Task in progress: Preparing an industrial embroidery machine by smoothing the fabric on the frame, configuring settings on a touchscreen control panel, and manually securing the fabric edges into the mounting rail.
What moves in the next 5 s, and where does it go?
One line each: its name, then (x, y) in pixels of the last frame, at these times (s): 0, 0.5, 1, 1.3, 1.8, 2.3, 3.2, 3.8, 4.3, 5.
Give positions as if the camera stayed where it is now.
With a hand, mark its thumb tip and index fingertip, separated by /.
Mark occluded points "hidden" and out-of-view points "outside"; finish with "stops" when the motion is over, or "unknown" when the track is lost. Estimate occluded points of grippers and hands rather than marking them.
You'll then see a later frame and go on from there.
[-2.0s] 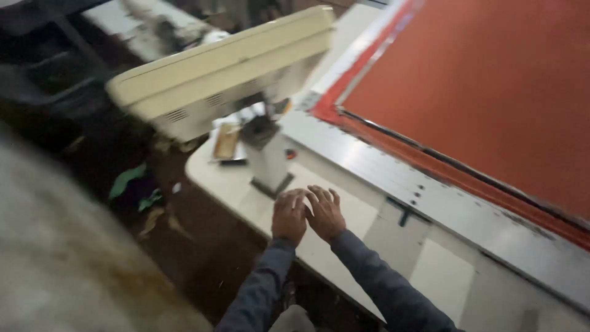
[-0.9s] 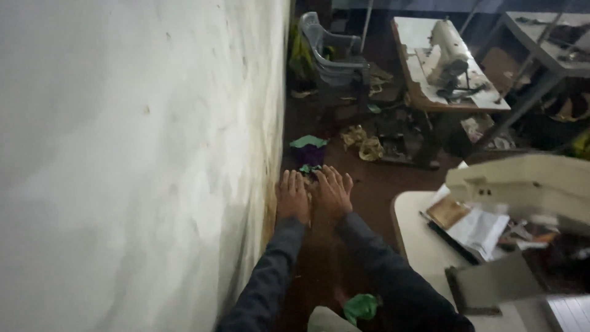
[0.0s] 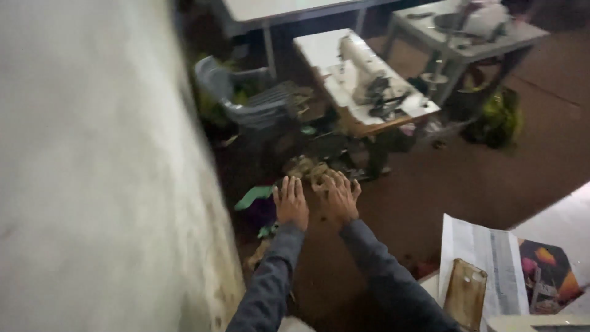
left hand: (296, 189)/(300, 179) (382, 178)/(386, 162) (483, 212)/(503, 198) (530, 283)/(569, 281) outside outside outside outside outside outside
right hand: (317, 190)/(324, 177) (408, 174)/(421, 173) (514, 208)/(532, 217) (569, 289)/outside outside outside outside outside outside outside

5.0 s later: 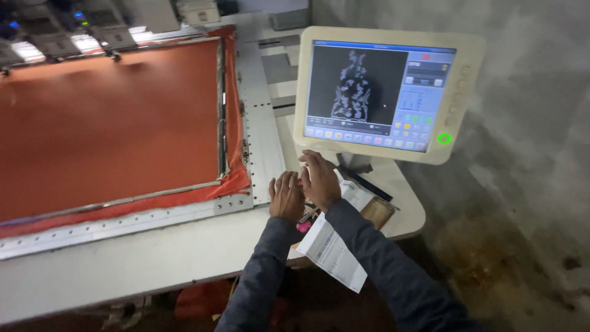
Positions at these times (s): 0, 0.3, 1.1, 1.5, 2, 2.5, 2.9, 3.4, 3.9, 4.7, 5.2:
left hand: (303, 193)/(297, 174) (288, 196)/(281, 178) (238, 218)/(224, 197) (216, 224)/(201, 205) (202, 230)/(186, 212) (178, 245)/(157, 230) (134, 267)/(109, 252) (64, 312)/(30, 300) outside outside outside
right hand: (303, 167)/(300, 160) (290, 176)/(286, 165) (247, 203)/(244, 190) (223, 209)/(222, 198) (205, 216)/(203, 206) (180, 231)/(177, 218) (126, 255)/(122, 238) (54, 290)/(48, 274) outside outside outside

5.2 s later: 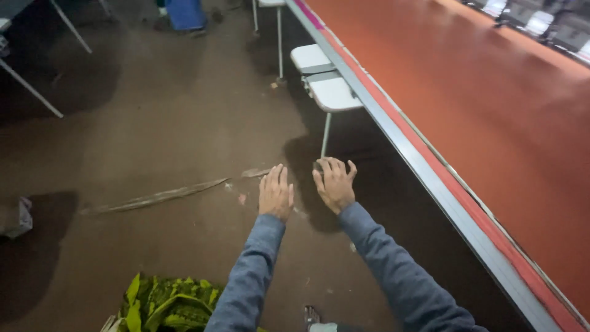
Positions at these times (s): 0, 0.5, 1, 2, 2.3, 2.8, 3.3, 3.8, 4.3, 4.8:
left hand: (291, 185)/(285, 169) (268, 150)/(263, 137) (264, 119)/(264, 107) (303, 114)/(314, 106) (306, 126)/(317, 120) (317, 138)/(329, 130) (327, 142)/(339, 133) (324, 139)/(335, 128) (323, 136)/(336, 125) (314, 130)/(328, 121)
right hand: (314, 170)/(318, 161) (283, 135)/(288, 130) (285, 109)/(292, 107) (317, 118)/(327, 122) (317, 132)/(327, 136) (323, 143)/(335, 150) (329, 139)/(341, 143) (330, 140)/(342, 143) (328, 140)/(340, 142) (319, 130)/(332, 134)

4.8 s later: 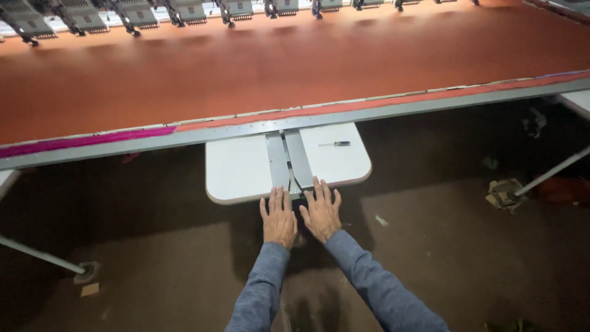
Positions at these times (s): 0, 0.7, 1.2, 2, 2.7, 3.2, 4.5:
left hand: (292, 214)/(287, 192) (296, 211)/(292, 186) (300, 212)/(298, 190) (324, 217)/(327, 195) (352, 206)/(358, 179) (347, 184)/(349, 174) (302, 196)/(307, 178)
right hand: (300, 206)/(306, 195) (298, 202)/(306, 184) (303, 202)/(311, 184) (329, 203)/(330, 191) (371, 179)/(374, 172) (372, 170)/(372, 167) (333, 173)/(329, 168)

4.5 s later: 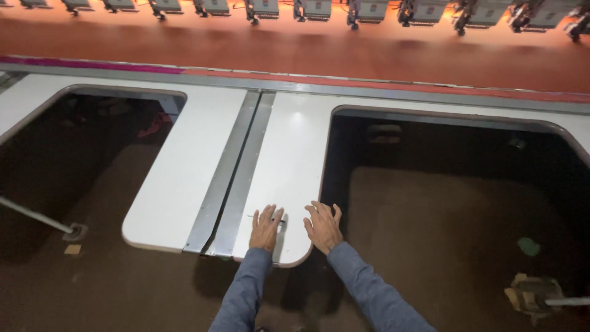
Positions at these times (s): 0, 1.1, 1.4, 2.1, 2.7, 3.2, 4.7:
dark six-spoked plastic reel: hidden outside outside outside outside outside (98, 213)
left hand: (271, 228)/(283, 210) (145, 257)/(129, 248) (98, 263)/(86, 251) (40, 248)/(32, 237) outside (6, 209)/(3, 200) (133, 210)/(141, 194)
right hand: (305, 218)/(305, 209) (152, 230)/(159, 215) (104, 231)/(109, 217) (44, 221)/(47, 209) (3, 202)/(4, 195) (18, 207)/(16, 201) (151, 228)/(172, 220)

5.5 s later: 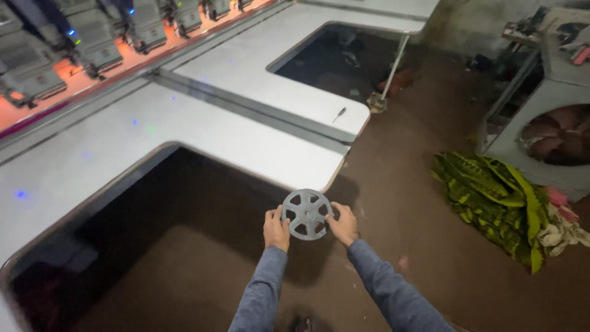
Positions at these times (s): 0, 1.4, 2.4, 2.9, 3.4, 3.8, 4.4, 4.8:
dark six-spoked plastic reel: (307, 214) (289, 181) stops
left hand: (287, 219)/(280, 206) (322, 177)/(318, 167) (360, 118)/(355, 116) (352, 107)/(347, 103) (328, 93)/(323, 85) (304, 115)/(291, 102) (296, 154)/(285, 152) (299, 160)/(288, 155)
right hand: (327, 216)/(333, 203) (336, 166)/(332, 159) (368, 104)/(364, 107) (357, 99)/(353, 98) (333, 83)/(328, 80) (304, 95)/(297, 93) (303, 130)/(292, 134) (308, 136)/(298, 139)

